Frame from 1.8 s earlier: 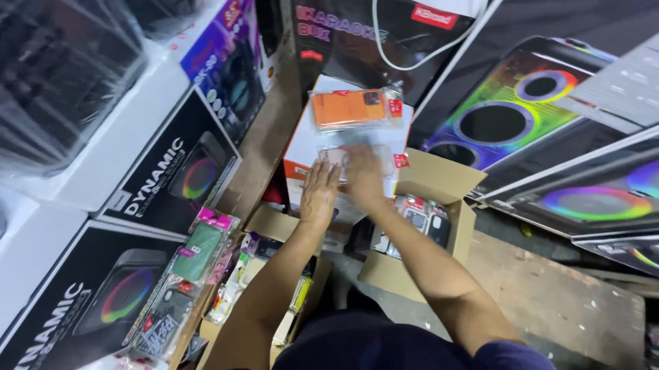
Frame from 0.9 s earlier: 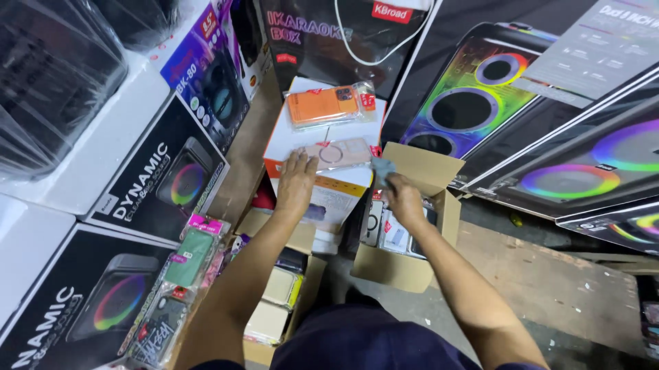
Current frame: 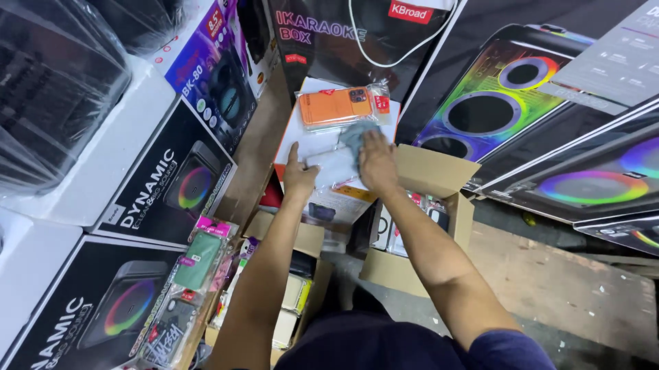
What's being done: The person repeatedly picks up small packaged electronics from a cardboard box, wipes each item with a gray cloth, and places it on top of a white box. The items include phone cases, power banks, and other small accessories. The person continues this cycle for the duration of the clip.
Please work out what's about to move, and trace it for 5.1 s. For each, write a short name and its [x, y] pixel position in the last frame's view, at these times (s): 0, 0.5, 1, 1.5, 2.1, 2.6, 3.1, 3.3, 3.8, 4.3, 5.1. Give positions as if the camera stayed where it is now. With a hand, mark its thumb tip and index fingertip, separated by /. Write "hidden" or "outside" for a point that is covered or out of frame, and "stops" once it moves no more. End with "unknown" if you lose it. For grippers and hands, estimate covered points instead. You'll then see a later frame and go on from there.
gray cloth: [356, 137] [378, 172] [368, 155] [368, 155] [368, 155] [350, 138] [397, 160] [395, 135] [314, 142] [348, 138] [416, 168]
packaged pink phone case: [335, 164] [343, 165] [392, 165] [445, 222] [420, 223] [412, 210] stops
packaged orange phone case: [337, 106] [337, 106] [337, 106] [337, 106] [337, 106] [343, 103] [348, 116] [351, 150] [360, 152] [339, 160] [351, 156]
left hand: [318, 168]/[296, 146] [310, 166]/[291, 152] [360, 190]/[362, 165] [416, 239]/[410, 227] [402, 243]/[410, 227] [324, 127]/[331, 99] [334, 139]/[338, 124] [339, 173]/[333, 154] [330, 182]/[325, 167] [334, 184]/[328, 166] [317, 163]/[323, 149]
right hand: [362, 150]/[365, 134] [395, 186]/[385, 176] [415, 139]/[384, 141] [449, 234]/[448, 225] [424, 240]/[430, 230] [343, 162]/[344, 136] [407, 168]/[407, 157] [408, 155]/[403, 135] [322, 160]/[317, 154] [350, 157]/[351, 143] [429, 182]/[424, 170]

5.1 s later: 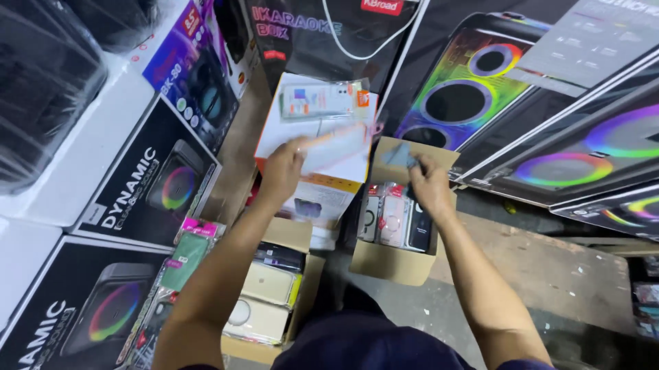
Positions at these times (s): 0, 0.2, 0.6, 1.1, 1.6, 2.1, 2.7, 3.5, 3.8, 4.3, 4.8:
gray cloth: [399, 156] [360, 144] [317, 131] [361, 147] [355, 151] [355, 151] [355, 151] [338, 138] [372, 109] [283, 129] [350, 142]
packaged orange phone case: [335, 147] [325, 145] [315, 156] [324, 153] [358, 147] [418, 203] [378, 206] [369, 211] stops
packaged clear phone case with orange label: [322, 100] [322, 100] [322, 100] [322, 100] [322, 100] [322, 100] [322, 100] [330, 95] [326, 132] [332, 143] [321, 150]
left hand: [301, 156]/[307, 142] [300, 149]/[285, 128] [298, 160]/[294, 141] [294, 157]/[285, 138] [333, 169]/[351, 161] [416, 236]/[411, 219] [385, 243]/[381, 229] [312, 111]/[314, 95] [318, 150]/[316, 135] [304, 176]/[304, 166] [304, 175]/[310, 155]
right hand: [413, 170]/[408, 159] [377, 157]/[369, 142] [324, 148]/[322, 135] [374, 163]/[371, 151] [401, 133]/[378, 134] [430, 211]/[428, 206] [390, 226]/[396, 212] [346, 156]/[340, 146] [386, 122]/[383, 109] [288, 146]/[283, 150] [348, 165]/[353, 145]

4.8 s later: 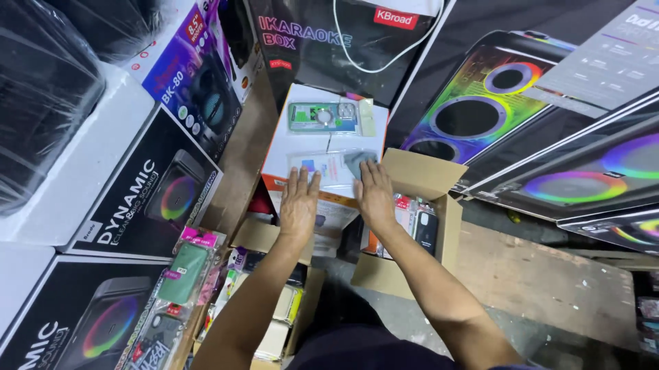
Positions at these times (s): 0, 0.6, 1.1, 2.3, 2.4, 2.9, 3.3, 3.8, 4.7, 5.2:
gray cloth: [359, 161] [405, 145] [344, 142] [350, 159] [350, 159] [350, 159] [350, 159] [350, 159] [305, 153] [316, 145]
packaged clear phone case with orange label: [329, 169] [347, 165] [327, 176] [414, 184] [425, 197] [379, 221] [378, 225] [377, 236] stops
packaged teal phone case with ring: [325, 117] [325, 117] [325, 117] [325, 117] [325, 117] [325, 117] [325, 117] [325, 117] [349, 151] [342, 147]
left hand: [311, 193]/[318, 172] [318, 169]/[315, 146] [306, 179]/[306, 165] [426, 234]/[448, 221] [442, 255]/[445, 228] [387, 259]/[378, 237] [380, 268]/[377, 249] [384, 230]/[391, 222] [322, 191]/[320, 185] [323, 192]/[322, 173]
right hand: [356, 183]/[362, 163] [407, 157]/[407, 145] [344, 162]/[345, 142] [434, 202]/[429, 189] [435, 213]/[431, 207] [382, 231]/[392, 217] [378, 245]/[380, 225] [412, 195]/[412, 187] [318, 165]/[312, 163] [340, 159]/[340, 144]

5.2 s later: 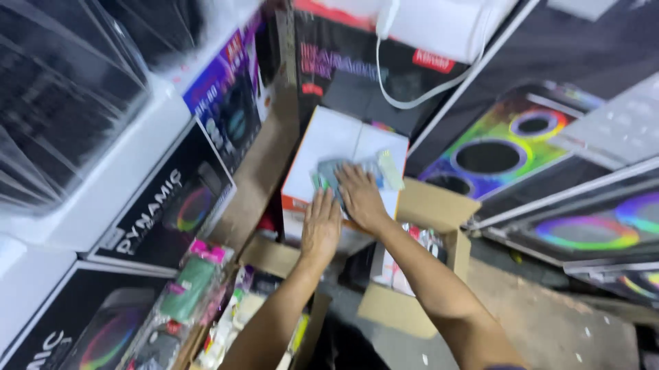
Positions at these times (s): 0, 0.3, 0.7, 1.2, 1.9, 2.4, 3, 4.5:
gray cloth: [335, 170] [370, 152] [381, 185] [416, 183] [336, 164] [373, 178] [367, 190] [365, 178]
packaged teal phone case with ring: [360, 174] [341, 178] [346, 181] [369, 179] [351, 178] [349, 181] [341, 156] [405, 252]
left hand: [339, 217]/[339, 197] [337, 218]/[342, 198] [334, 218]/[343, 199] [337, 204]/[350, 190] [328, 192]/[325, 176] [329, 191]/[319, 173] [333, 208]/[337, 183] [385, 298]/[378, 284]
right hand: [357, 185]/[358, 170] [369, 175]/[367, 161] [386, 206]/[381, 193] [425, 192]/[422, 182] [347, 185]/[342, 169] [373, 209]/[374, 187] [386, 186]/[380, 180] [422, 294]/[416, 286]

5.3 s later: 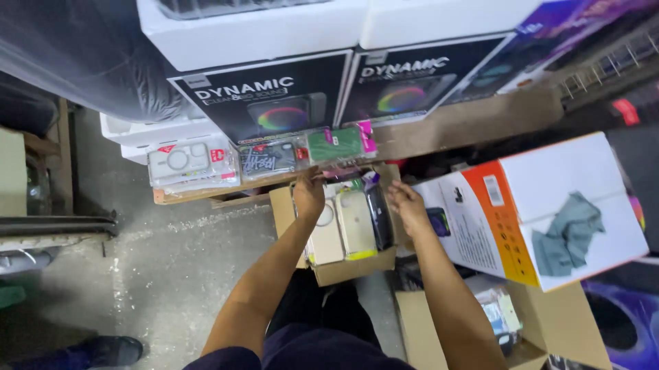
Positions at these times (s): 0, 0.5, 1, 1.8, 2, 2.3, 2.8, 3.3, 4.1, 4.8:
gray cloth: [566, 234] [566, 234] [566, 234] [566, 234] [566, 234] [566, 234] [552, 254] [540, 243] [552, 231] [542, 231]
packaged green phone case with pink label: [338, 144] [331, 136] [329, 130] [337, 127] [359, 125] [450, 125] [648, 206] [650, 224] [650, 224] outside
stack of packaged phone cases: hidden hidden hidden hidden [355, 134] [447, 140] [628, 222] outside stops
left hand: [319, 180]/[319, 169] [314, 150]/[309, 137] [316, 142]/[309, 130] [314, 140]/[302, 121] [329, 128]/[313, 122] [416, 109]/[400, 108] [567, 248]/[583, 220] [540, 243]/[554, 222] [590, 219]/[622, 214] [632, 230]/[655, 237]
right hand: [396, 191]/[395, 182] [371, 126]/[382, 131] [350, 116]/[362, 127] [356, 121]/[364, 122] [379, 118]/[384, 122] [483, 125]/[485, 131] outside/[646, 241] [608, 279]/[621, 276] [547, 256]/[560, 242] [542, 253]/[557, 245]

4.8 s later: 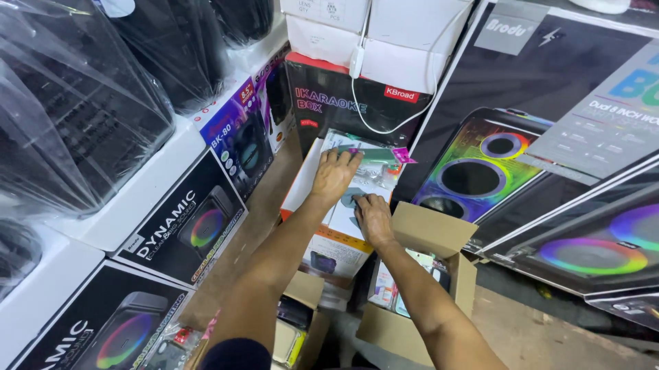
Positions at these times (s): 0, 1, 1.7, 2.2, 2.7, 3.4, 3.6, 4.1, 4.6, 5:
gray cloth: [352, 196] [334, 199] [320, 195] [336, 200] [375, 213] [407, 213] [384, 192] [322, 191] [338, 209] [359, 191]
packaged green phone case with pink label: [373, 156] [362, 210] [361, 211] [362, 211] [343, 211] [351, 206] [336, 206] [347, 209] [340, 214] [329, 211]
left hand: [351, 162]/[361, 154] [331, 220]/[324, 204] [330, 227]/[323, 209] [332, 226]/[324, 208] [330, 223]/[323, 206] [320, 209]/[316, 198] [308, 196]/[303, 189] [315, 209]/[306, 200] stops
right hand: [356, 210]/[354, 198] [334, 220]/[332, 202] [321, 205]/[318, 196] [336, 218]/[334, 203] [370, 235]/[375, 217] [406, 217]/[406, 203] [389, 209]/[388, 196] [327, 212]/[322, 192] [333, 231]/[333, 214] [361, 206]/[357, 194]

